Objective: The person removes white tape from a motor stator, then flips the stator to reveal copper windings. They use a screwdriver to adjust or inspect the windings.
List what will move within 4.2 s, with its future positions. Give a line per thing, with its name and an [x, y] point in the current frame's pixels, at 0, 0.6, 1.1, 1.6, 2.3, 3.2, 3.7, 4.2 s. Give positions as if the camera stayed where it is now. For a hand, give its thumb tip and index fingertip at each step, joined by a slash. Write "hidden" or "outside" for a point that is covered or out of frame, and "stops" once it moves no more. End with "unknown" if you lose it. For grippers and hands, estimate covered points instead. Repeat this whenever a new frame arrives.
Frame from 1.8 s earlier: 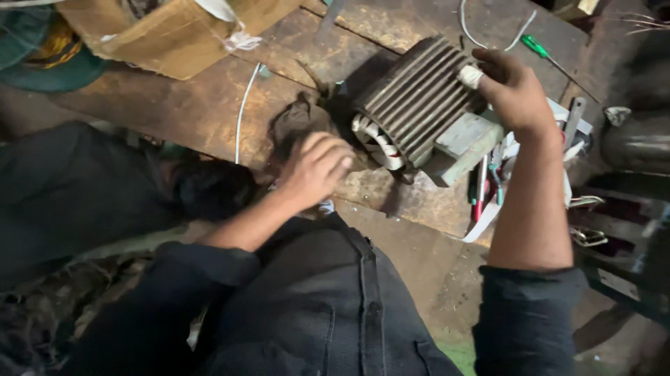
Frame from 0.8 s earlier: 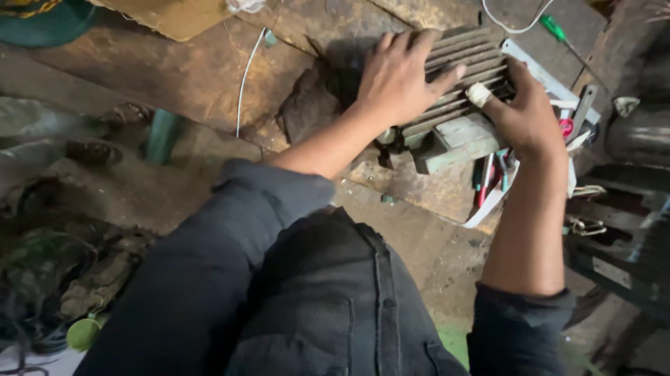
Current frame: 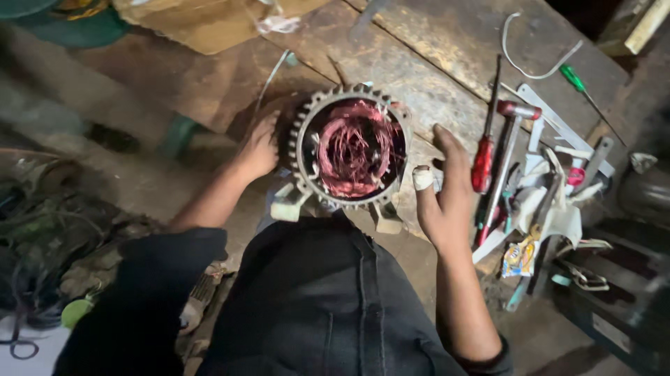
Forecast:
finned motor stator with copper windings: [351, 151] [357, 155] [358, 155] [374, 167] [382, 186] [365, 168] [362, 170] [356, 183]
large red-handled screwdriver: [487, 131] [487, 131] [487, 131] [487, 131] [504, 217] [500, 319] [398, 272] [410, 367]
left hand: [280, 121]/[291, 93] [321, 107]/[348, 88] [320, 132]/[329, 96] [384, 178]/[378, 151] [429, 162]/[406, 144] [351, 147]/[351, 129] [406, 127]/[396, 106] [404, 148]/[386, 122]
right hand: [416, 165]/[439, 126] [408, 226]/[413, 181] [420, 176]/[414, 163] [423, 222]/[423, 197] [475, 179]/[500, 166] outside/[602, 316] [518, 320]/[505, 252] outside/[476, 346]

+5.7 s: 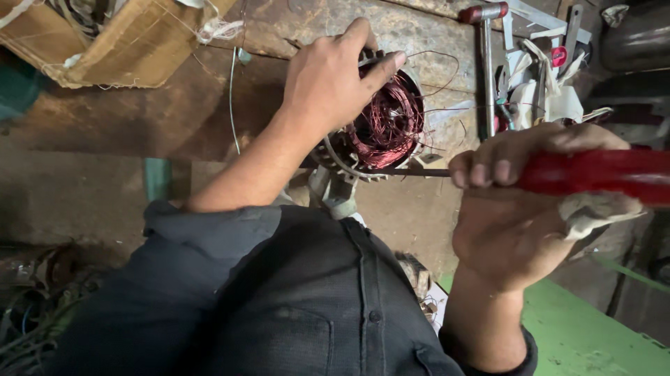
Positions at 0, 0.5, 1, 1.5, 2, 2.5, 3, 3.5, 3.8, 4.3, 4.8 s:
finned motor stator with copper windings: [372, 123] [372, 125] [372, 125] [374, 126] [374, 128] [372, 126] [371, 127] [371, 127] [370, 126] [372, 138] [377, 126]
large red-handled screwdriver: [497, 173] [374, 300] [421, 277] [489, 265] [424, 295] [505, 217] [456, 293] [504, 267] [494, 272] [430, 289] [496, 267]
left hand: [403, 59]/[367, 46] [402, 62]/[363, 48] [401, 61]/[363, 47] [401, 62]/[365, 49] [401, 62]/[366, 45] [400, 61]/[366, 48] [402, 61]/[369, 42] [400, 63]/[369, 44] [399, 60]/[362, 49] [400, 71]/[370, 63] [379, 119]/[357, 93]
right hand: [610, 213]/[544, 170] [327, 362]/[351, 337] [396, 309]/[416, 287] [505, 285]/[491, 268] [405, 349]/[424, 331] [480, 197]/[487, 209] [428, 344]/[436, 318] [554, 331]/[504, 297] [509, 330]/[496, 300] [441, 339]/[440, 316] [529, 282]/[496, 263]

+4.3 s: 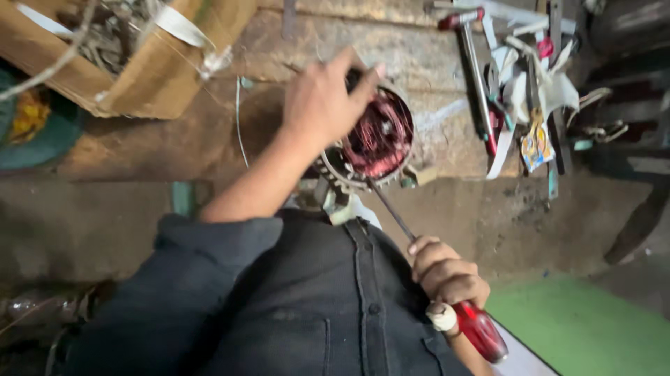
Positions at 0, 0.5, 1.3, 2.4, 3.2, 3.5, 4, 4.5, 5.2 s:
finned motor stator with copper windings: [364, 136] [364, 122] [364, 120] [371, 116] [376, 114] stops
large red-handled screwdriver: [431, 269] [481, 230] [434, 266] [501, 164] [515, 134] [514, 110] [516, 92] [511, 201] [539, 148]
left hand: [380, 71]/[355, 69] [363, 114]/[343, 95] [363, 162]/[356, 139] [373, 160]/[362, 131] [378, 146]/[361, 130] [380, 149]/[361, 131] [369, 142]/[365, 122] [380, 143]/[365, 127] [360, 139]/[362, 127]
right hand: [445, 316]/[445, 297] [509, 234]/[484, 229] [463, 318]/[440, 300] [517, 145]/[498, 163] [536, 113]/[517, 135] [528, 89]/[513, 109] [513, 71]/[509, 91] [544, 241]/[526, 219] [561, 109]/[528, 143]

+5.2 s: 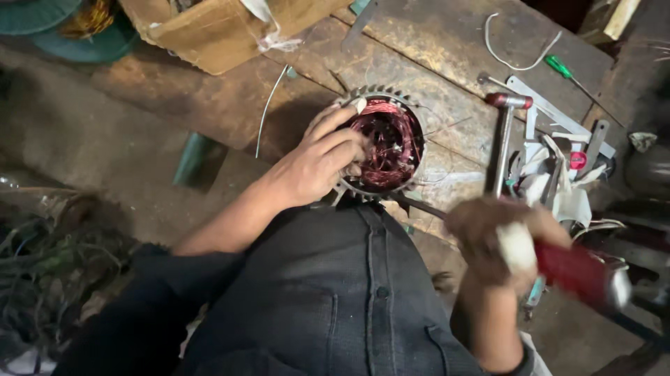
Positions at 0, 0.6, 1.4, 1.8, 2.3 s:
finned motor stator with copper windings: [377, 144] [380, 141] [379, 136] [381, 128] [374, 116]
large red-handled screwdriver: [502, 242] [454, 277] [567, 262] [545, 131] [527, 86]
left hand: [353, 166]/[358, 155] [345, 164]/[344, 149] [372, 125]/[371, 93] [375, 121]/[370, 99] [379, 124]/[372, 102]
right hand: [534, 214]/[496, 233] [458, 326]/[463, 304] outside/[641, 286] [604, 164]/[618, 163] [653, 81]/[604, 88]

